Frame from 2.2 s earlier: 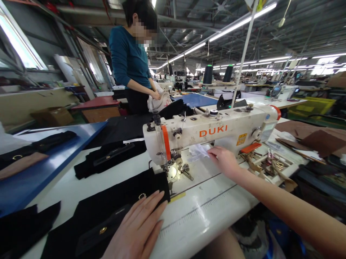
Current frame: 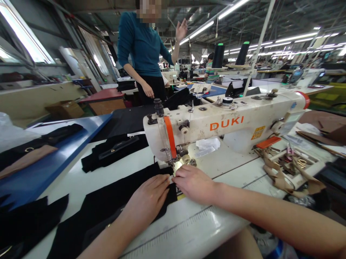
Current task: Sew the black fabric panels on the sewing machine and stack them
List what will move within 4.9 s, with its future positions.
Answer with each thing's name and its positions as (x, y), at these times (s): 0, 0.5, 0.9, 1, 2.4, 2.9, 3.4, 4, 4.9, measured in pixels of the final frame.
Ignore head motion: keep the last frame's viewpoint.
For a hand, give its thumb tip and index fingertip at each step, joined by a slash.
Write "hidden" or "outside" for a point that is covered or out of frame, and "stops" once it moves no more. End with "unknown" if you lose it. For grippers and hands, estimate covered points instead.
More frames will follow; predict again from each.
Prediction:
black fabric panel: (112, 212) (119, 202) (121, 195) (122, 195) (104, 225) (96, 122) (111, 150) stops
black fabric panel: hidden hidden hidden hidden hidden hidden outside outside (87, 236)
white label strip: (170, 178) (170, 173) hidden hidden (151, 196) (114, 108) (136, 133) stops
left hand: (168, 190)/(172, 183) (171, 188)/(173, 175) (171, 186)/(174, 173) (171, 186)/(175, 173) (128, 252)/(133, 215) (113, 133)/(108, 124) (68, 205)/(65, 189) outside (129, 220)/(136, 195)
right hand: (176, 184)/(176, 185) (177, 177)/(178, 178) (178, 176)/(177, 177) (178, 176)/(178, 178) (180, 182)/(179, 186) (180, 183)/(178, 189) (181, 186)/(178, 192) (174, 193)/(169, 198) (144, 215)/(149, 203)

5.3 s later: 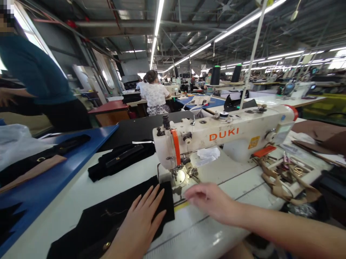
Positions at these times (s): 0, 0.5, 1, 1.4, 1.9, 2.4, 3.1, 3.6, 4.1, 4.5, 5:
black fabric panel: (115, 222) (124, 213) (119, 224) (119, 225) (117, 225) (119, 222) (121, 218) (121, 220) (121, 218) (127, 209) (131, 202)
white label strip: hidden (206, 152) (188, 167) (160, 192) (166, 190) (160, 191) (161, 191) (161, 192) (162, 191) (165, 185) (165, 180)
left hand: (163, 213)/(166, 190) (167, 210)/(168, 189) (177, 208)/(183, 188) (156, 196)/(161, 194) (159, 198)/(169, 197) (169, 194)/(174, 196) (167, 195)/(175, 196) (168, 197)/(175, 195) (173, 204)/(176, 190) (175, 198)/(179, 185) (176, 193)/(178, 180)
right hand: (190, 196)/(185, 195) (210, 158)/(209, 163) (187, 195)/(188, 199) (178, 216)/(173, 212) (176, 224)/(169, 215) (177, 221)/(171, 213) (180, 220)/(173, 215) (180, 208)/(176, 207) (179, 192)/(180, 193) (181, 187)/(182, 188) (181, 183)/(182, 184)

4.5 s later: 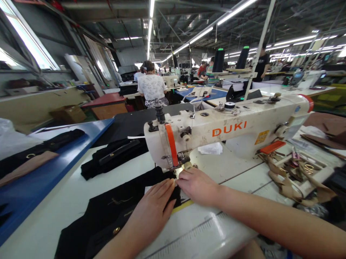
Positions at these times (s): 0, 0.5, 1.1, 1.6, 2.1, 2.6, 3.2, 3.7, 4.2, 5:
black fabric panel: (118, 214) (122, 207) (121, 207) (121, 206) (100, 240) (107, 191) (111, 157) stops
white label strip: (161, 186) (162, 181) (161, 182) (161, 178) (156, 199) (146, 166) (138, 139) (138, 139) (138, 139) hidden
left hand: (173, 199)/(177, 185) (174, 194)/(176, 180) (174, 193)/(176, 180) (174, 188)/(175, 176) (160, 217)/(164, 190) unknown
right hand: (180, 186)/(180, 187) (180, 182)/(180, 183) (180, 186)/(180, 187) (180, 185)/(181, 186) (182, 187)/(181, 190) (180, 195)/(178, 200) (182, 199)/(176, 200) (182, 200)/(176, 202) (182, 200)/(177, 201) (190, 197)/(188, 203)

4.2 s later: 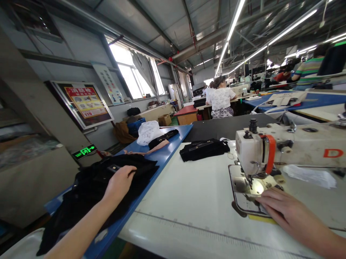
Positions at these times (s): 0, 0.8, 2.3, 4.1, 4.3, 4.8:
black fabric panel: (116, 173) (207, 192) (214, 184) hidden (217, 184) (214, 189)
white label strip: hidden hidden (307, 170) (296, 165) (302, 166) (308, 203)
left hand: (134, 172)/(139, 172) (235, 201)/(237, 189) (245, 205)/(243, 185) unknown
right hand: (263, 204)/(255, 203) (276, 206)/(272, 211) (322, 170)/(313, 175) (308, 169)/(297, 164) (313, 168)/(299, 164) (320, 202)/(301, 197)

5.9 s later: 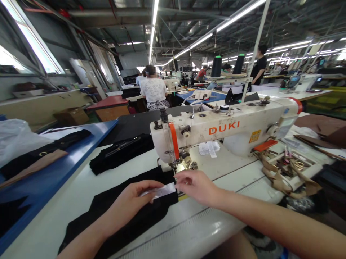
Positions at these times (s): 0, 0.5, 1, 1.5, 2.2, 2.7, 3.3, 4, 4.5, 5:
black fabric panel: (120, 213) (119, 212) (123, 208) (123, 206) (123, 206) (128, 200) (130, 195) (130, 194) (119, 205) (88, 230)
white label strip: (161, 191) (169, 184) (171, 181) (173, 181) (162, 185) (164, 179) (164, 175) (164, 177) (165, 179) (133, 208)
left hand: (156, 195)/(164, 189) (166, 188)/(172, 187) (169, 185)/(173, 187) (170, 186)/(175, 186) (170, 200)/(175, 184) (174, 192)/(177, 177) unknown
right hand: (176, 187)/(173, 181) (171, 182)/(170, 180) (179, 199)/(176, 199) (180, 198)/(176, 199) (179, 184)/(179, 186) (181, 180)/(182, 182) (181, 178)/(182, 180) (182, 179)/(183, 180) (183, 179)/(182, 182) (182, 185)/(179, 189)

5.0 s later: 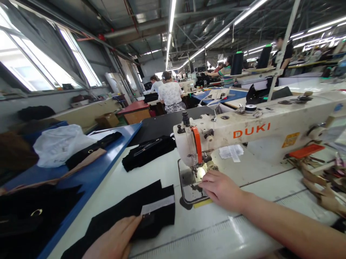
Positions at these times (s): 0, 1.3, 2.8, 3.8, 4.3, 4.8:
black fabric panel: (123, 219) (143, 154) stops
black fabric panel: hidden outside (147, 205) (150, 202) (147, 211) (147, 208)
white label strip: (158, 205) (157, 137) stops
white label strip: hidden hidden (233, 153) (234, 152) (209, 209) (180, 183)
left hand: (125, 236)/(138, 215) (30, 248)/(47, 242) (190, 199)/(188, 179) (184, 204)/(186, 189) (203, 212)/(209, 204) (186, 186)/(192, 187)
right hand: (203, 189)/(200, 192) (204, 193)/(200, 197) (222, 175)/(220, 179) (238, 158)/(238, 162) (210, 213)/(209, 215) (201, 211)/(194, 203)

